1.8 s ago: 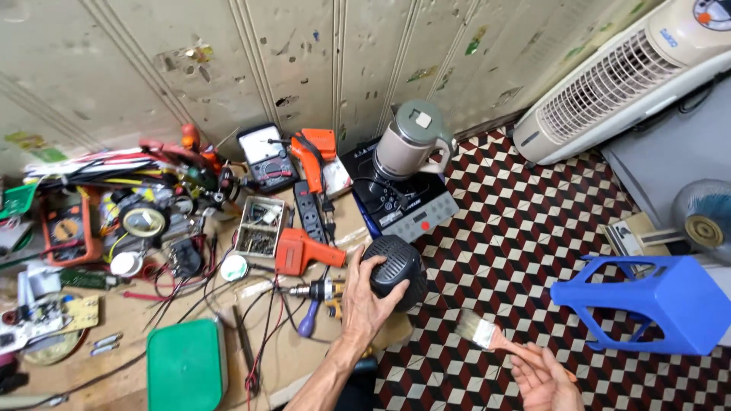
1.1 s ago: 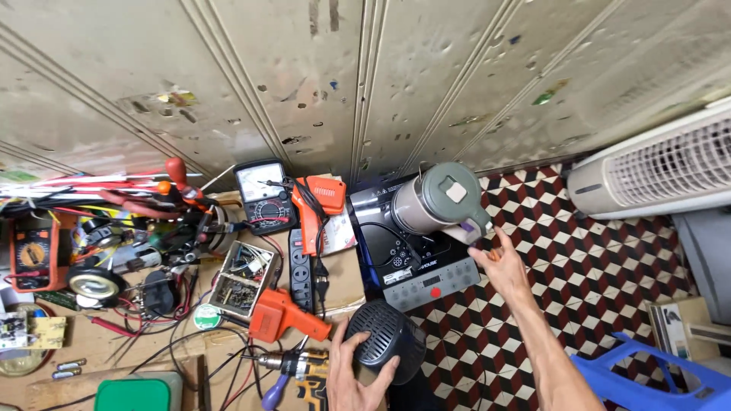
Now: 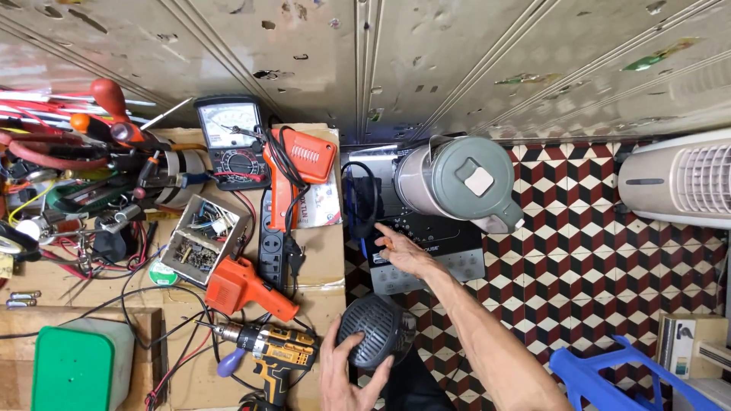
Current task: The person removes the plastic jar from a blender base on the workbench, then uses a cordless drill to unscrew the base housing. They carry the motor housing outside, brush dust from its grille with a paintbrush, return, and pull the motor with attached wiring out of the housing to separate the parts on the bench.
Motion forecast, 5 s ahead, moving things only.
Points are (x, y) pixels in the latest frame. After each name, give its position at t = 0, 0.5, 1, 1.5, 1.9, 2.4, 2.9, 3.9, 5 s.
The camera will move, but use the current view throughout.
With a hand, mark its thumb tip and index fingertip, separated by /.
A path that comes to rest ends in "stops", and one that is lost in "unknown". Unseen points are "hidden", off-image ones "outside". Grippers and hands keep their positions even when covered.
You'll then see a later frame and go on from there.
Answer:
black vented plastic motor cover: (376, 332) (408, 254) (398, 248) (400, 246) (398, 242) (400, 235) (392, 224) (395, 241) (395, 241)
paintbrush with orange handle: (490, 293) (480, 306) (464, 306) (472, 290) (481, 273) (468, 256) (469, 241) hidden outside
beige blender jug with green lid: (457, 180) (457, 180) (457, 180) (457, 180) (472, 193) (468, 177) (456, 168) (446, 186) (446, 186)
left hand: (388, 360)/(358, 334) (418, 284)/(404, 259) (397, 282)/(395, 259) (394, 282)/(395, 256) (397, 277)/(392, 250) (396, 268)/(393, 242) (396, 257)/(388, 230) (382, 308)/(371, 279) outside
right hand: (384, 253)/(381, 226) (468, 305)/(461, 298) (451, 306)/(448, 299) (506, 241)/(535, 211) (459, 261)/(476, 265) (453, 243)/(467, 246) (459, 232)/(480, 233) (460, 317)/(459, 306) outside

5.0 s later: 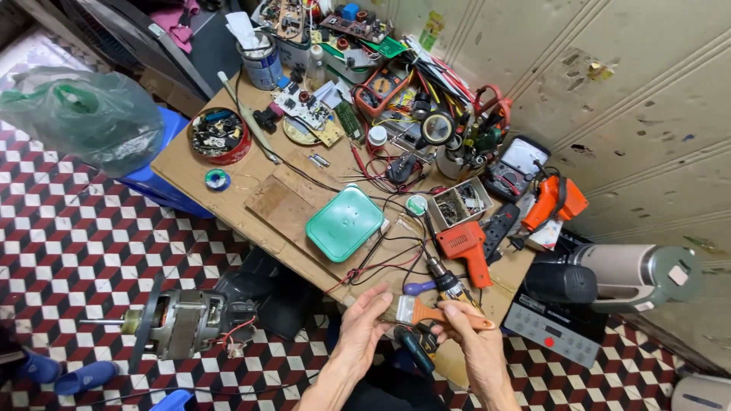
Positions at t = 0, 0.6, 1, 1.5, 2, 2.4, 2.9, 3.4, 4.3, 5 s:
paintbrush with orange handle: (432, 314) (469, 307) (454, 316) (415, 329) (409, 318) (407, 289) (413, 257) (392, 272) (398, 275) (398, 275)
fan motor with wires on black stand: (183, 324) (183, 324) (183, 324) (183, 324) (183, 324) (183, 324) (183, 324) (183, 324) (167, 338) (168, 334)
left hand: (388, 295)/(391, 286) (364, 328)/(363, 309) (357, 359)/(357, 339) (335, 384)/(343, 366) (319, 357)/(326, 362) outside/(269, 402) outside (131, 405)/(63, 394) (109, 410)/(90, 375) (104, 401)/(106, 365)
right hand: (456, 306)/(443, 304) (488, 329)/(483, 316) (452, 336)/(447, 321) (398, 352)/(401, 334) (378, 352)/(384, 329) (365, 342)/(372, 318) (377, 321)/(385, 284) (353, 353)/(366, 307) (224, 350)/(228, 327) (189, 349)/(189, 338)

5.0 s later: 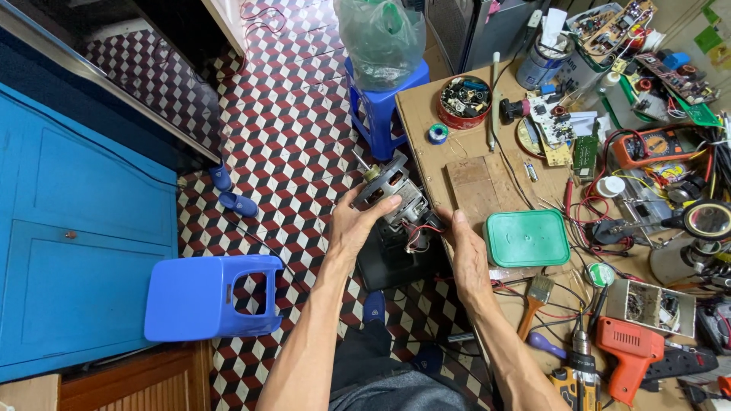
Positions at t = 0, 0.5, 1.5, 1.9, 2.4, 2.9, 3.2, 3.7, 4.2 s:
fan motor with wires on black stand: (400, 199) (395, 197) (394, 193) (390, 180) (389, 168) (383, 157) (384, 154) (391, 147) (396, 151)
left hand: (394, 205)/(369, 187) (391, 202)/(366, 186) (389, 193)/(371, 185) (378, 168)/(370, 181) (378, 146)/(360, 166) (376, 133)/(366, 157) (382, 130)/(370, 153) (384, 129)/(367, 151) (388, 131)/(366, 151)
right hand: (462, 214)/(438, 210) (435, 239)/(446, 211) (414, 246)/(441, 204) (407, 229)/(442, 179) (406, 201)/(441, 153) (425, 202)/(427, 191) (415, 193)/(418, 185) (424, 174)/(422, 169) (423, 185)/(421, 183)

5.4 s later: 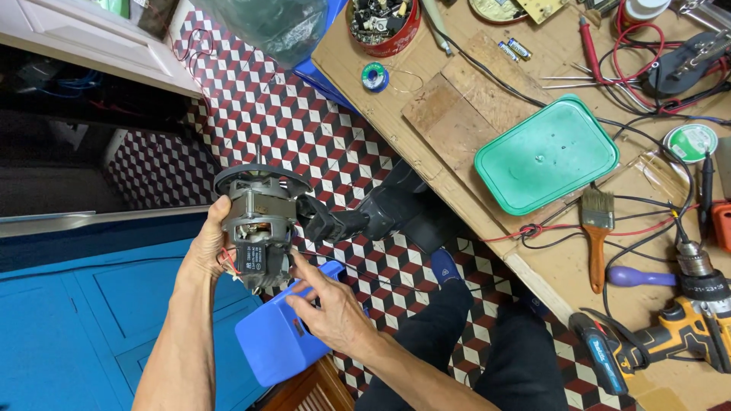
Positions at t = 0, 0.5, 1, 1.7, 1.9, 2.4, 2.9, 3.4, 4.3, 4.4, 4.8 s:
fan motor with wires on black stand: (262, 223) (262, 227) (266, 228) (277, 224) (275, 226) (273, 231) (255, 244) (247, 246) (267, 235) (274, 234) (295, 212)
left hand: (225, 199)/(256, 203) (225, 207)/(258, 206) (224, 211)/(256, 207) (236, 210)/(265, 206) (235, 221)/(262, 221) (228, 234)/(259, 225) (208, 227)/(250, 217) (202, 230)/(244, 215) (224, 228)/(253, 220) (229, 228)/(259, 220) (245, 210)/(274, 202)
right hand: (290, 301)/(297, 248) (302, 290)/(305, 247) (314, 229)/(317, 207) (321, 216)/(325, 204) (322, 215)/(320, 204) (317, 215)/(311, 208) (370, 220)/(363, 210) (413, 265)/(412, 250) (410, 266)/(408, 254) (409, 267)/(409, 256) (384, 273)/(381, 260)

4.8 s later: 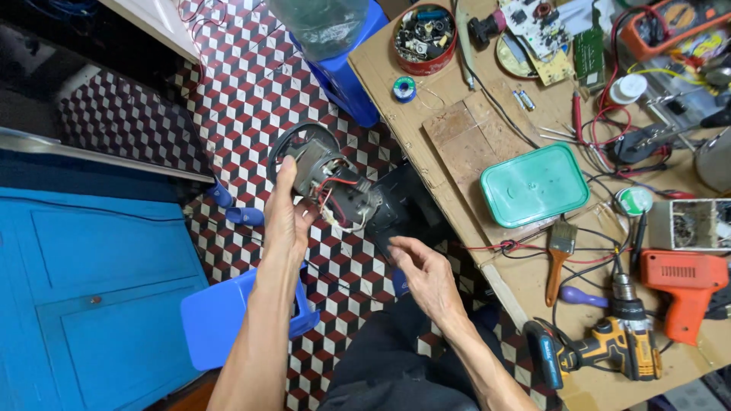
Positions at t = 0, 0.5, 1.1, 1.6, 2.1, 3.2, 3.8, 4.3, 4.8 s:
left hand: (285, 164)/(303, 166) (288, 183)/(307, 182) (301, 180)/(309, 210) (302, 179)/(305, 201) (300, 180)/(309, 194) (299, 172)/(305, 191) stops
right hand: (397, 252)/(393, 241) (368, 243)/(396, 198) (367, 229)/(400, 174) (375, 248)/(397, 198) (391, 271)/(407, 229) (410, 296)/(419, 267) (396, 257)/(398, 232) (372, 224)/(367, 192) (384, 234)/(380, 205)

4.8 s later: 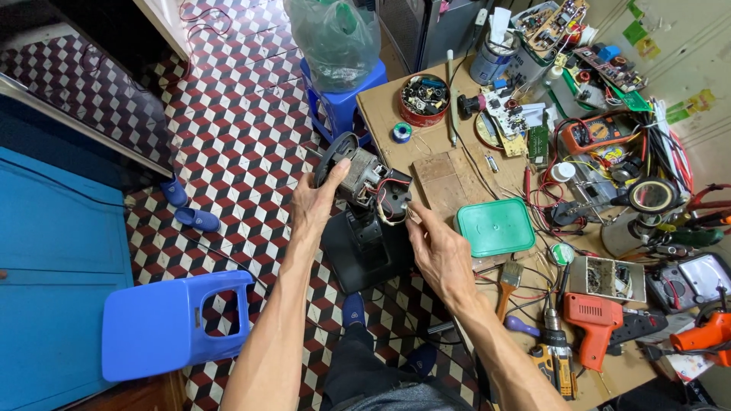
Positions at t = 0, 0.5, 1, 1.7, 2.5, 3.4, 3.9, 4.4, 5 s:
left hand: (343, 167)/(330, 181) (343, 166)/(333, 182) (343, 167)/(333, 186) (343, 168)/(329, 181) (345, 167)/(334, 187) (347, 169)/(337, 187) stops
right hand: (407, 227)/(408, 202) (382, 225)/(390, 222) (388, 224)/(395, 222) (407, 211)/(409, 211) (412, 212)/(404, 199) (389, 215)/(392, 201) (402, 216)/(386, 214) (406, 212)/(395, 206) (410, 217)/(397, 216)

